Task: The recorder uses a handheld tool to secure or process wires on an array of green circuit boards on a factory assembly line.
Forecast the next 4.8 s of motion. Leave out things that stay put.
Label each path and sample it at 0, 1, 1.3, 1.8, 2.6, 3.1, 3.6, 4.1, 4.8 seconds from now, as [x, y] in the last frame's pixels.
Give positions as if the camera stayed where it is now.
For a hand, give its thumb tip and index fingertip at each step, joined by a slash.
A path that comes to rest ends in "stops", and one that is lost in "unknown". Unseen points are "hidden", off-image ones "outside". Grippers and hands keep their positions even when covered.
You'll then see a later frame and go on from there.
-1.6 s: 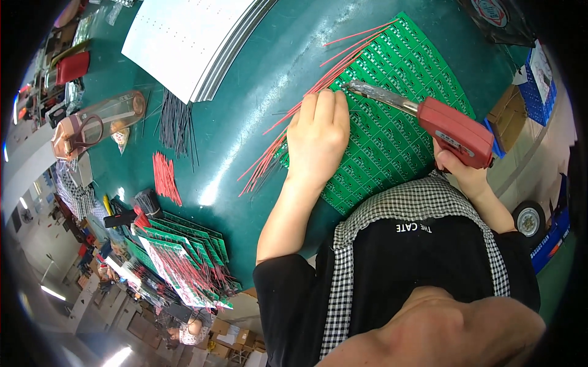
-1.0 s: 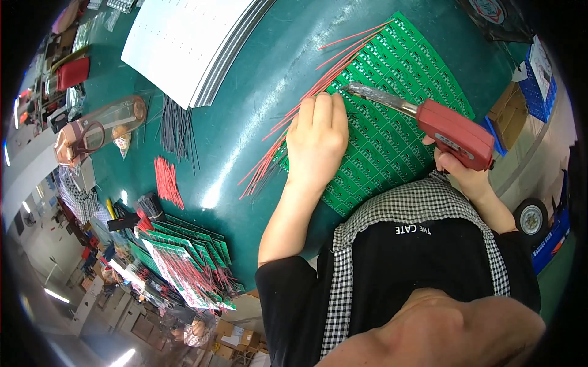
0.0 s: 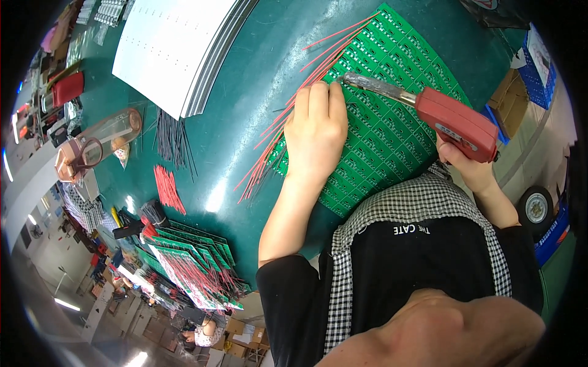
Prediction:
red soldering gun: [447, 120] [455, 112] [454, 113] [456, 114] [470, 106] [473, 110] [480, 121] [489, 132] [492, 111]
left hand: [331, 103]/[334, 84] [342, 90]/[344, 76] [341, 88]/[343, 75] [340, 90]/[342, 77] [314, 97]/[312, 93] [308, 107]/[303, 101] [308, 106]/[300, 103] [299, 94]/[290, 94] [226, 91]/[224, 80]
right hand: [440, 149]/[438, 121] [449, 138]/[446, 111] [446, 143]/[444, 121] [450, 140]/[446, 110] [466, 132]/[457, 97] [466, 135]/[460, 102] [471, 145]/[466, 114] [481, 153]/[479, 118] [483, 131]/[480, 102]

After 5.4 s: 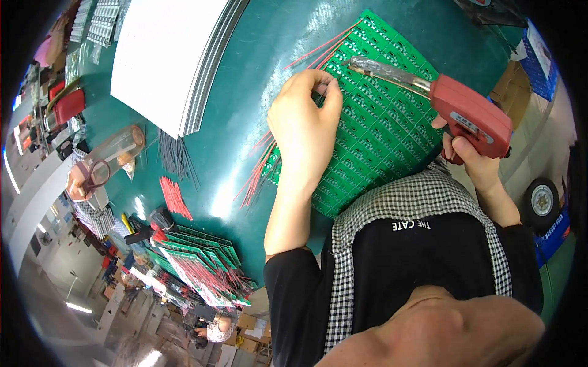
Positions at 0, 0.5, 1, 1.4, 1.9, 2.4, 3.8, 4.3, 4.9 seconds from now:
red soldering gun: [461, 111] [454, 115] [456, 117] [453, 123] [452, 124] [471, 114] [484, 98] stops
right hand: [453, 142]/[445, 109] [446, 144]/[439, 116] [446, 149]/[441, 123] [443, 155]/[440, 127] [443, 154]/[440, 124] [467, 144]/[456, 105] [489, 117]/[466, 94] stops

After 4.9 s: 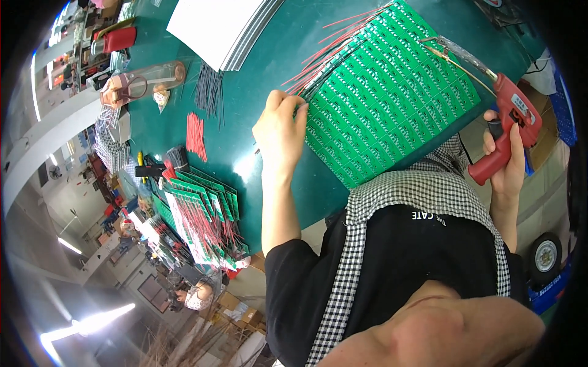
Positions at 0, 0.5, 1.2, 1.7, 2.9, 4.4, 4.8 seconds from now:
red soldering gun: [514, 106] [507, 102] [513, 103] [521, 99] [494, 105] [485, 110] [503, 101]
left hand: [308, 107]/[300, 105] [261, 113]/[257, 109] [280, 112]/[278, 108] [211, 104]/[220, 109] [381, 53]/[378, 51] [378, 46]/[373, 47] [378, 48]/[375, 49]
right hand: [516, 125]/[499, 100] [509, 121]/[493, 97] [514, 124]/[499, 98] [522, 121]/[506, 94] [488, 131]/[481, 103] [472, 139]/[472, 110] [492, 128]/[489, 95]

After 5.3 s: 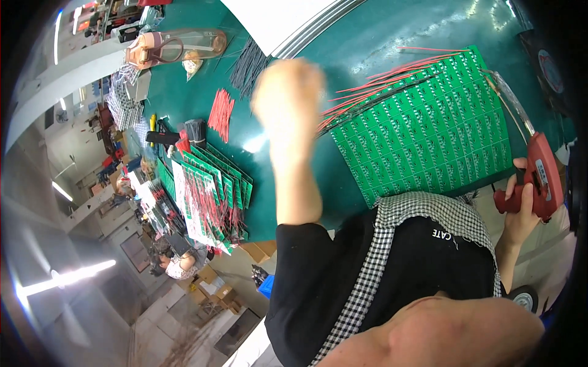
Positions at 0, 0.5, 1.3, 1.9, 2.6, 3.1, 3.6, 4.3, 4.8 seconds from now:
red soldering gun: [542, 167] [545, 172] [546, 179] [517, 171] [528, 171] [522, 171] [531, 175] [532, 166] [523, 165]
small bunch of black wires: [246, 68] [245, 62] [259, 89] [482, 149] [466, 71] [463, 76] [463, 73] [471, 67] [468, 66]
left hand: [314, 71]/[306, 73] [254, 78]/[247, 78] [242, 79]/[239, 72] [472, 142]/[477, 135] [442, 88]/[457, 77] [440, 93]/[454, 81] [442, 93]/[452, 78] [447, 80]/[461, 73] [447, 81]/[459, 70]
right hand: [528, 181]/[533, 156] [531, 185]/[537, 159] [532, 192]/[542, 165] [503, 187]/[526, 157] [514, 191]/[515, 160] [508, 193]/[508, 170] [517, 196]/[517, 165] [517, 185]/[520, 161] [513, 188]/[519, 156]

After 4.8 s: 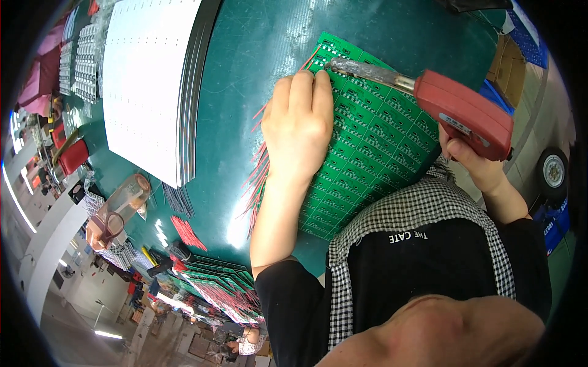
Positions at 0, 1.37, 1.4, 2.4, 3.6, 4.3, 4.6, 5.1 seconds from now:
red soldering gun: [453, 108] [472, 95] [472, 95] [459, 95] [493, 113] [496, 140] [489, 134] [478, 126]
left hand: [318, 94]/[321, 74] [317, 77]/[315, 69] [317, 73]/[314, 68] [323, 59]/[315, 61] [169, 208]/[162, 202] [152, 167]/[150, 158] [155, 159]/[149, 160] [172, 196]/[163, 200]
right hand: [452, 145]/[444, 100] [462, 136]/[452, 93] [461, 134]/[451, 92] [456, 130]/[448, 96] [481, 135]/[481, 105] [478, 161]/[480, 131] unknown

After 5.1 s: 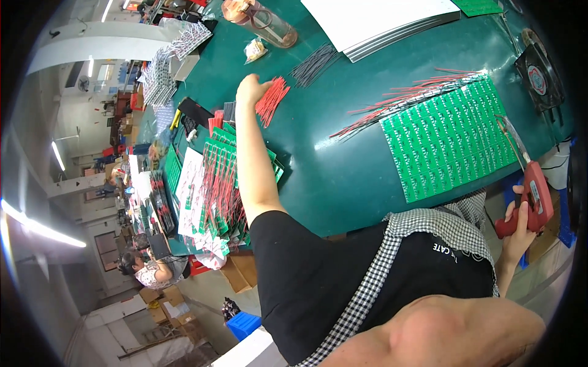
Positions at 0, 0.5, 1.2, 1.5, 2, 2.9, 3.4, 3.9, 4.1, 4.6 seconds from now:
red soldering gun: [537, 188] [534, 190] [536, 200] [531, 199] [503, 196] [483, 179] [479, 189] [497, 193] [473, 205] [507, 192]
bunch of red wires: [270, 99] [273, 95] [263, 79] [292, 119] [437, 213] [440, 215] [438, 215] [443, 206] [434, 207] [381, 128]
left hand: [276, 80]/[263, 77] [273, 92]/[268, 90] [254, 83]/[254, 83] [288, 109]/[287, 107] [437, 211]/[444, 209] [461, 203]/[458, 207] [458, 206]/[459, 208] [457, 202]/[460, 204] [455, 202]/[457, 203] [364, 131]/[374, 123]
right hand: [524, 201]/[529, 185] [522, 203]/[527, 187] [520, 207]/[525, 190] [519, 211]/[524, 193] [494, 208]/[507, 179] [465, 198]/[472, 178] [469, 206]/[484, 165] [482, 206]/[499, 170] [474, 217]/[483, 183] [492, 204]/[506, 168]

